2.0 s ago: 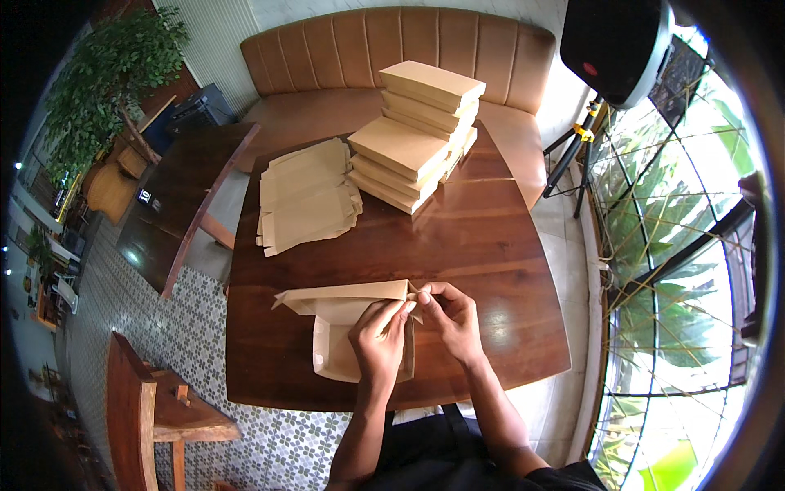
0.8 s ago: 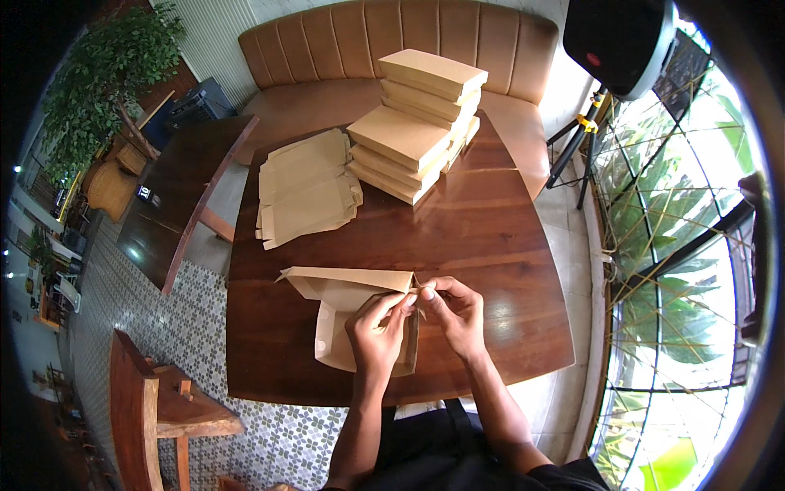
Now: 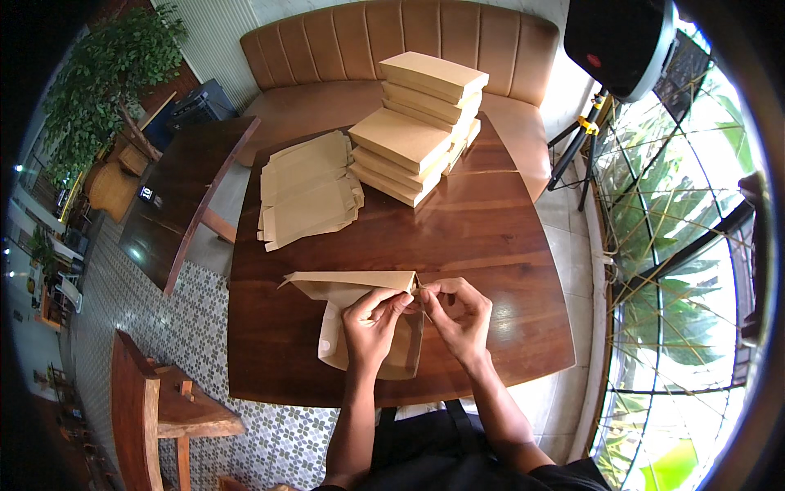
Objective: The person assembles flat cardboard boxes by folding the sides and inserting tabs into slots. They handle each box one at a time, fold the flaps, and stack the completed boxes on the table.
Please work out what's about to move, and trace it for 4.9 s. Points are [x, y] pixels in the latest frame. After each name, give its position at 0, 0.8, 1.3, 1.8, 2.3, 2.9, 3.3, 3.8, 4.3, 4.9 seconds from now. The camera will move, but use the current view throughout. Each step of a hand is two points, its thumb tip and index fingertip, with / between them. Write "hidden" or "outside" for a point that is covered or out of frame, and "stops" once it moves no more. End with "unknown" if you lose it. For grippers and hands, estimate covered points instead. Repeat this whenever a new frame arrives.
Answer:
brown cardboard box: [350, 302] [355, 298] [356, 296] [350, 298] [353, 301] [359, 314] [368, 312] [375, 300] [391, 308] [415, 316]
left hand: [407, 296]/[405, 289] [409, 298]/[406, 292] [408, 299]/[406, 293] [407, 299]/[408, 290] [412, 298]/[408, 283] [412, 327]/[407, 294] [416, 331]/[412, 295] [412, 330]/[413, 293] [341, 277]/[319, 254] [376, 305]/[370, 299]
right hand: [423, 294]/[429, 289] [418, 298]/[424, 292] [417, 303]/[418, 294] [424, 302]/[422, 294] [422, 297]/[422, 288] [425, 299]/[427, 293] [425, 301]/[427, 292] [424, 300]/[437, 276] [460, 288]/[460, 263] [401, 300]/[401, 300]

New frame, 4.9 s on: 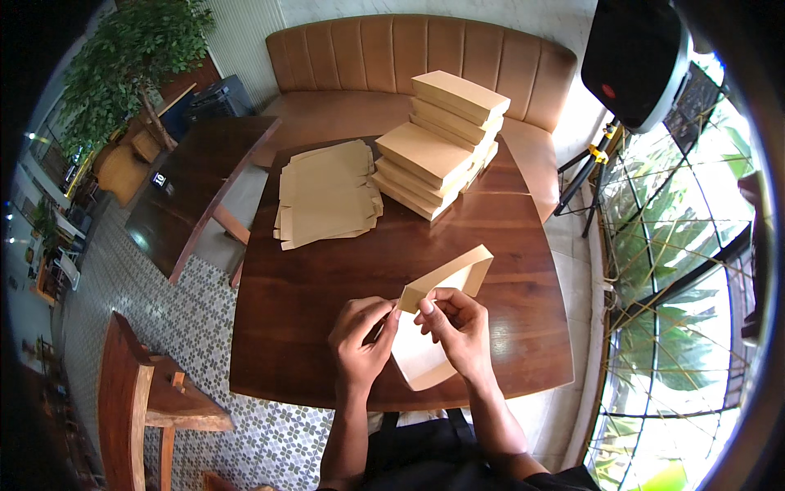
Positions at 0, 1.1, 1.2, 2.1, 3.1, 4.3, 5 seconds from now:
brown cardboard box: [432, 322] [450, 302] [450, 302] [450, 296] [434, 290] [438, 282] [439, 279]

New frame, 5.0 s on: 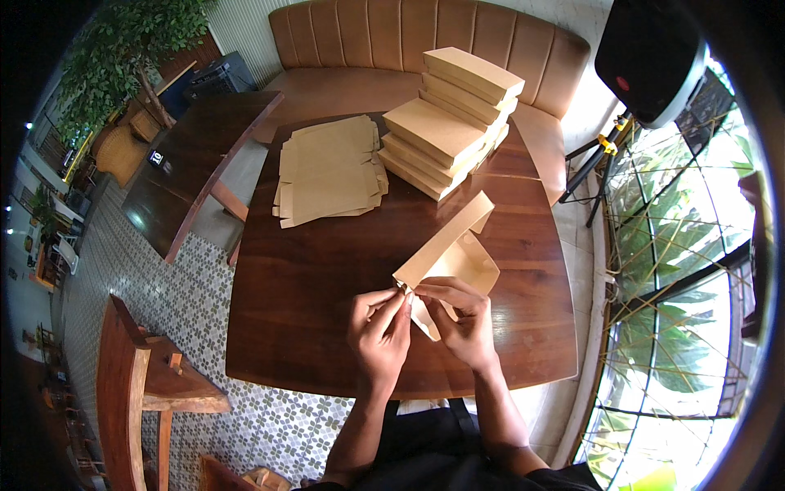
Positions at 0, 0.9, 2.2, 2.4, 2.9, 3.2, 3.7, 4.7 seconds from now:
brown cardboard box: [449, 264] [453, 259] [450, 293] [451, 287] [420, 299] [436, 297] [429, 296] [436, 316]
left hand: [408, 301]/[404, 290] [396, 293]/[393, 281] [383, 283]/[374, 274] [382, 285]/[374, 273] [361, 259]/[356, 256] [385, 257]/[381, 257] [381, 246]/[376, 258] [377, 311]/[378, 293]
right hand: [430, 298]/[417, 288] [409, 284]/[400, 272] [386, 280]/[387, 275] [384, 281]/[383, 275] [431, 305]/[432, 297] [497, 284]/[519, 261] [480, 279]/[492, 254] [493, 305]/[484, 281]

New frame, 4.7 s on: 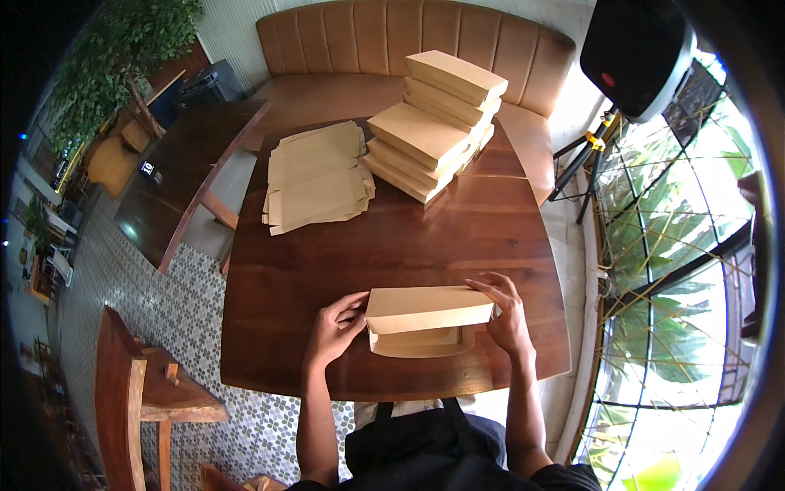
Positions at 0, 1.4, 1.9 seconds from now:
brown cardboard box: [426, 317] [422, 299] [424, 298]
left hand: [367, 314]/[368, 296] [360, 302]/[366, 282] [388, 321]/[375, 293]

